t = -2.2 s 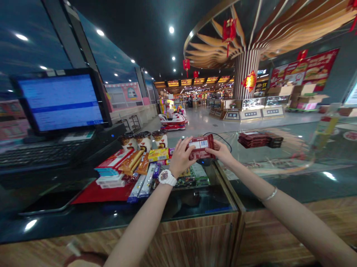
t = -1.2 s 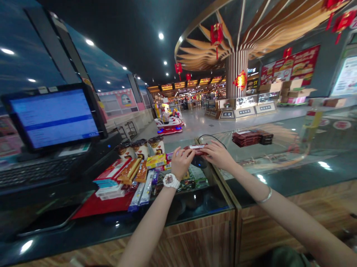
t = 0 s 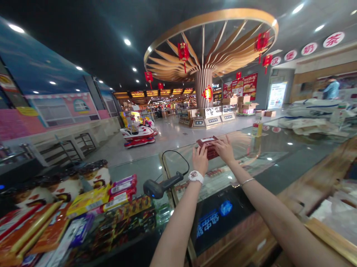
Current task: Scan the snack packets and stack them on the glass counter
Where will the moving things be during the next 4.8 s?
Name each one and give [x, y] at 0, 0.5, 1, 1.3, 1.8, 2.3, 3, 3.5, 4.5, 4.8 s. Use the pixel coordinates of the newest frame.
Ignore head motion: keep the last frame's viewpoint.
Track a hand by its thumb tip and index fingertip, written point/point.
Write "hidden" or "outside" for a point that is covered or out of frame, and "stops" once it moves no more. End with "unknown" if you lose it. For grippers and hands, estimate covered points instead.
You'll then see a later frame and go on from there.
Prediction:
dark red snack packet: [208, 142] [206, 146] [208, 146] [207, 145] [206, 144] [208, 151] stops
slim purple snack bar: [85, 228] [85, 228] [85, 228] [85, 228] [85, 228] [85, 228] [85, 228] [85, 228] [85, 228] [94, 233]
left hand: [205, 157]/[208, 148] [204, 160]/[208, 152] [203, 160]/[206, 152] [203, 161]/[206, 152] [204, 161]/[206, 152] [201, 167]/[202, 155] [144, 209]/[147, 192] outside/[81, 252] [83, 266]/[92, 246] [82, 266]/[89, 250]
right hand: [215, 146]/[210, 145] [216, 150]/[210, 147] [221, 150]/[216, 150] [222, 151]/[217, 149] [222, 153]/[216, 146] [209, 160]/[204, 146] [160, 198]/[150, 177] outside/[86, 244] [108, 239]/[95, 234] [102, 238]/[101, 237]

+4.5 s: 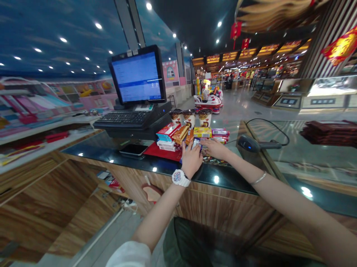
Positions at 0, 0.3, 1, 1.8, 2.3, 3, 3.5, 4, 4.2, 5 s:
slim purple snack bar: [197, 145] [202, 143] [219, 130] [242, 126] [243, 125] [241, 127] [242, 128] [241, 130] stops
left hand: [201, 153]/[203, 148] [201, 153]/[201, 148] [217, 136]/[218, 131] [234, 128]/[236, 127] [235, 128]/[237, 122] [236, 130]/[237, 126] [237, 132]/[238, 126] [234, 132]/[237, 129] [234, 132]/[237, 130] [231, 130]/[233, 129]
right hand: [206, 150]/[199, 144] [205, 147]/[203, 147] [226, 134]/[219, 132] [252, 130]/[249, 125] [251, 129]/[250, 127] [249, 132]/[246, 126] [250, 131]/[246, 127] [249, 132]/[244, 129] [248, 133]/[243, 129] [260, 147]/[251, 136]

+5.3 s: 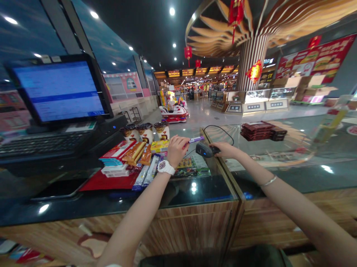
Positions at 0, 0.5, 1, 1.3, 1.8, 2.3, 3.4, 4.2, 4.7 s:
slim purple snack bar: [195, 139] [191, 138] [185, 136] [185, 136] [185, 137] [186, 137] [192, 140] [202, 144] [211, 140]
dark gray barcode scanner: [206, 151] [206, 151] [210, 139] [211, 138] [210, 140] [210, 139] [204, 154] [207, 150] [207, 150]
left hand: [188, 143]/[190, 142] [185, 142]/[187, 140] [180, 140]/[182, 138] [180, 141]/[182, 139] [180, 141]/[182, 139] [181, 141]/[182, 140] [186, 142]/[189, 140] [194, 145]/[197, 144] [206, 144]/[206, 142]
right hand: [216, 155]/[209, 148] [217, 153]/[208, 146] [214, 148]/[209, 137] [216, 147]/[211, 141] [215, 149]/[209, 142] [215, 147]/[210, 140] [211, 160]/[204, 152] [208, 147]/[207, 145] [219, 142]/[217, 141]

